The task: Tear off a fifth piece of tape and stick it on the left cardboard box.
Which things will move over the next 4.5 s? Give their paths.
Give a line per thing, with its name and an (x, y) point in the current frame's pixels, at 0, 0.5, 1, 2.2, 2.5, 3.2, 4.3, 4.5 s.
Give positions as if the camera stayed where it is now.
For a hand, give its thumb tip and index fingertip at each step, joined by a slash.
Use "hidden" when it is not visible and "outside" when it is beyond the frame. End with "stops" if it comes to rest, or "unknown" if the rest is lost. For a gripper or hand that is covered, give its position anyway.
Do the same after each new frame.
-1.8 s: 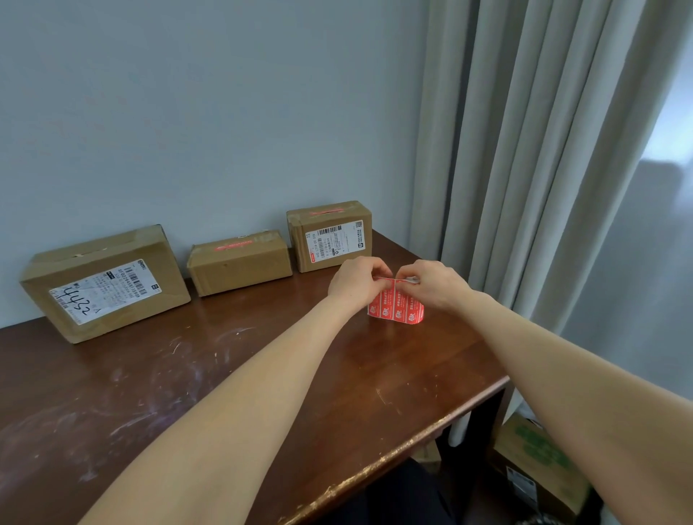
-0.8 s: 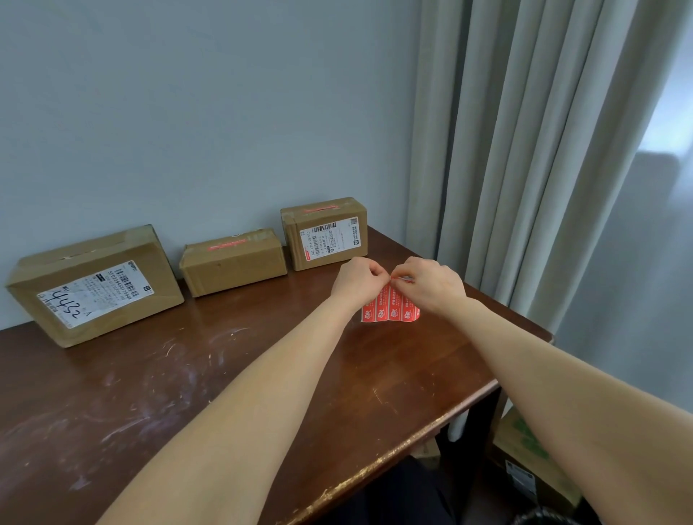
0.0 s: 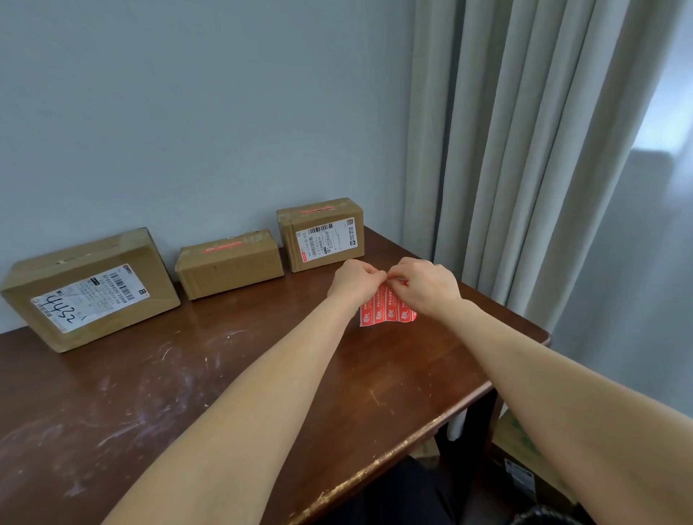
left hand: (382, 270)/(380, 276) (387, 286)/(377, 283) (388, 279)/(377, 275) (384, 289)/(373, 286) (383, 284)/(374, 283) (386, 291)/(375, 288) (381, 294)/(371, 290) (368, 293)/(361, 290)
right hand: (384, 275)/(382, 273) (386, 276)/(389, 270) (384, 279)/(387, 273) (383, 289)/(389, 270) (382, 283)/(385, 271) (381, 287)/(386, 271) (387, 291)/(391, 275) (392, 290)/(396, 273)

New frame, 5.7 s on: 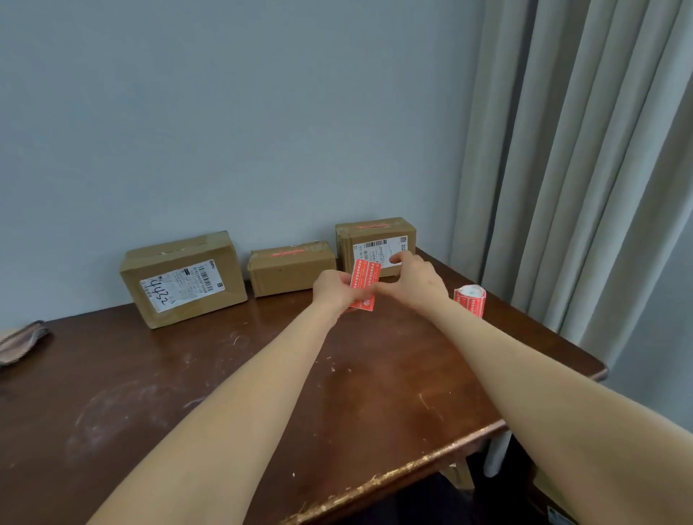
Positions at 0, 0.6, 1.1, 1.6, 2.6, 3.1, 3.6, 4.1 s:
backing paper piece with red label: (365, 284) (273, 267) (224, 245) (209, 248) (309, 256) (361, 261) (363, 251) (385, 258)
large cardboard box marked 4432: (184, 279) (184, 279) (185, 278) (182, 284) (262, 306) (320, 298) (321, 288) (344, 291)
left hand: (374, 288)/(363, 284) (280, 278)/(270, 271) (151, 250)/(123, 252) (125, 253)/(113, 276) (191, 260)/(183, 271) (269, 269)/(264, 277) (280, 259)/(277, 264) (308, 262)/(295, 268)
right hand: (365, 287)/(392, 259) (274, 265)/(277, 267) (231, 242)/(229, 248) (215, 245)/(212, 249) (322, 253)/(314, 257) (371, 262)/(369, 267) (373, 250)/(367, 252) (398, 250)/(390, 255)

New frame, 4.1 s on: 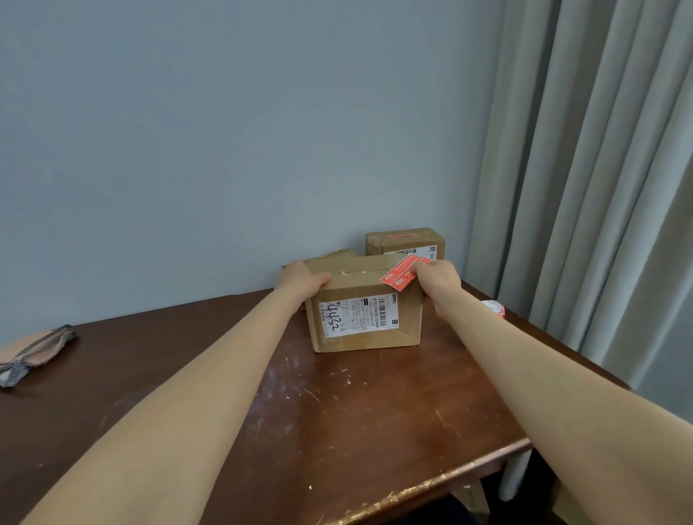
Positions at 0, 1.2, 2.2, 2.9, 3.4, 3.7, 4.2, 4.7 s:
backing paper piece with red label: (404, 272) (391, 243) (378, 263) (377, 262) (370, 259) (372, 281) (394, 376) (402, 387)
red sticker strip: hidden hidden hidden (380, 248) (404, 244) (430, 251) (422, 257) (395, 241)
left hand: (328, 275)/(316, 280) (372, 252)/(370, 250) (376, 261)/(379, 254) (378, 254)/(377, 257) (351, 258)/(351, 258) (351, 284)/(349, 281) (377, 357)/(371, 357) (385, 231)/(384, 234)
right hand: (417, 265)/(409, 270) (391, 250)/(394, 249) (382, 245)/(384, 244) (386, 239)/(387, 246) (426, 246)/(419, 248) (456, 246)/(448, 245) (442, 250)/(440, 257) (412, 229)/(408, 232)

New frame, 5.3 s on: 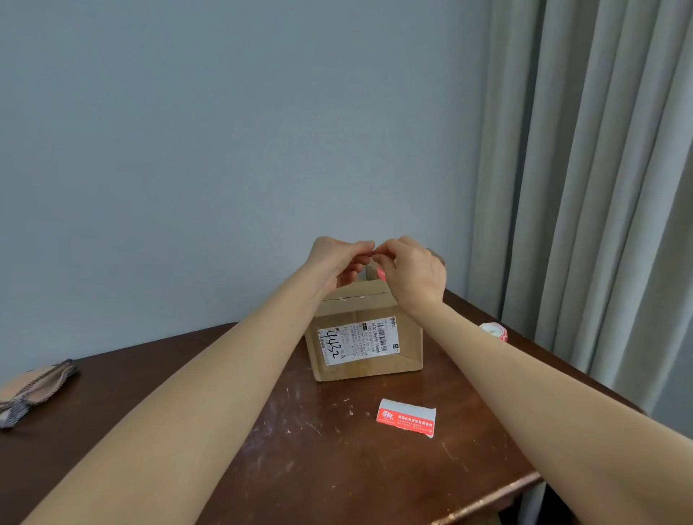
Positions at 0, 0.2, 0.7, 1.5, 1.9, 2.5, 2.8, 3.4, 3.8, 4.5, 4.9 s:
red sticker strip: (379, 270) (378, 270) (349, 242) (356, 256) (363, 258) (374, 259) (381, 263) (377, 261) (370, 254) (351, 285) (350, 293)
left hand: (375, 245)/(371, 255) (376, 249)/(368, 258) (329, 247)/(331, 250) (337, 264)/(339, 267) (344, 262)/(345, 267) (354, 262)/(355, 267) (358, 264)/(360, 269) (352, 258)/(353, 263) (344, 251)/(345, 254) (330, 279)/(328, 288) (332, 286)/(324, 297)
right hand: (379, 248)/(381, 252) (374, 251)/(378, 256) (382, 273)/(379, 277) (368, 290)/(371, 296) (365, 293)/(369, 299) (382, 293)/(385, 302) (375, 300)/(388, 322) (391, 268)/(404, 279) (391, 249)/(394, 256) (373, 279)/(384, 286) (374, 285)/(382, 290)

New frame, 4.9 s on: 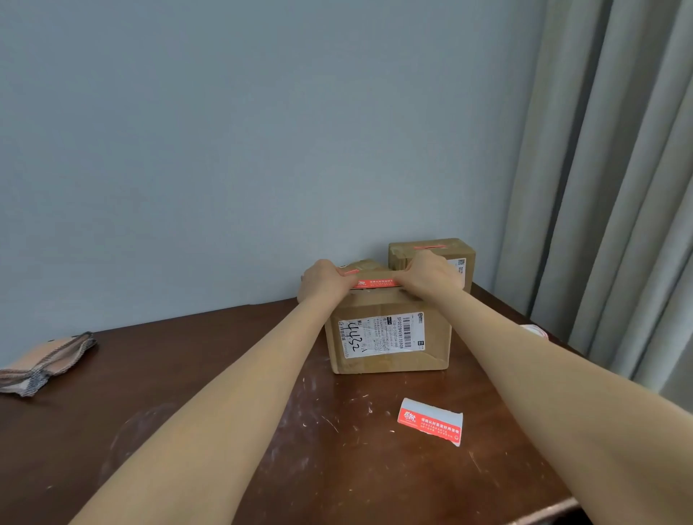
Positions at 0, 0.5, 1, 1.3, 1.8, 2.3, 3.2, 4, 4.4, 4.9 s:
red sticker strip: (375, 284) (375, 287) (386, 246) (383, 247) (371, 274) (375, 283) (374, 289) stops
left hand: (355, 275)/(345, 286) (356, 282)/(344, 285) (364, 240)/(357, 250) (361, 245)/(354, 249) (350, 271)/(345, 276) (353, 275)/(344, 280) (348, 285)/(339, 286) (363, 288)/(360, 281) (366, 293)/(353, 285) (363, 289)/(357, 292)
right hand: (401, 277)/(410, 283) (404, 280)/(411, 283) (406, 245)/(418, 248) (406, 246)/(413, 250) (395, 269)/(397, 279) (401, 281)/(407, 281) (404, 281)/(407, 279) (399, 278)/(395, 282) (405, 283)/(396, 292) (412, 285)/(402, 295)

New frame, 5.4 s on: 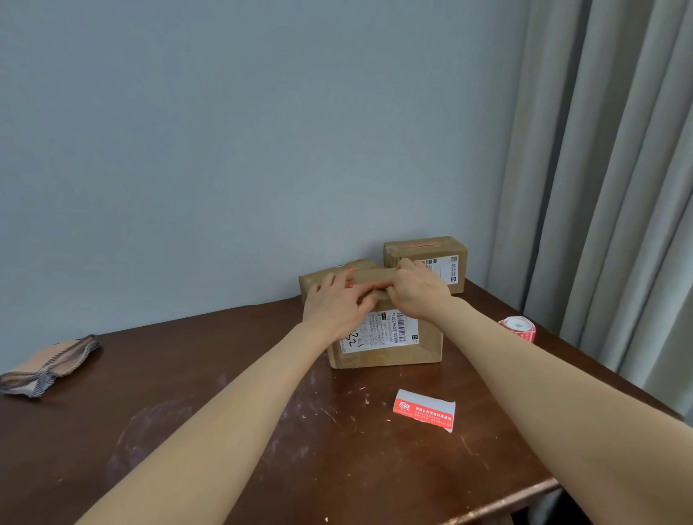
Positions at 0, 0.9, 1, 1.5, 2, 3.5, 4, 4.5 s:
left hand: (375, 290)/(374, 278) (367, 305)/(347, 283) (364, 305)/(349, 281) (365, 311)/(349, 280) (365, 315)/(349, 278) (367, 309)/(346, 272) (361, 299)/(348, 275) (359, 304)/(349, 275)
right hand: (386, 279)/(374, 280) (397, 278)/(394, 282) (397, 278)/(392, 281) (399, 280)/(394, 281) (396, 278)/(392, 281) (394, 279)/(392, 282) (394, 273)/(392, 279) (395, 273)/(392, 285)

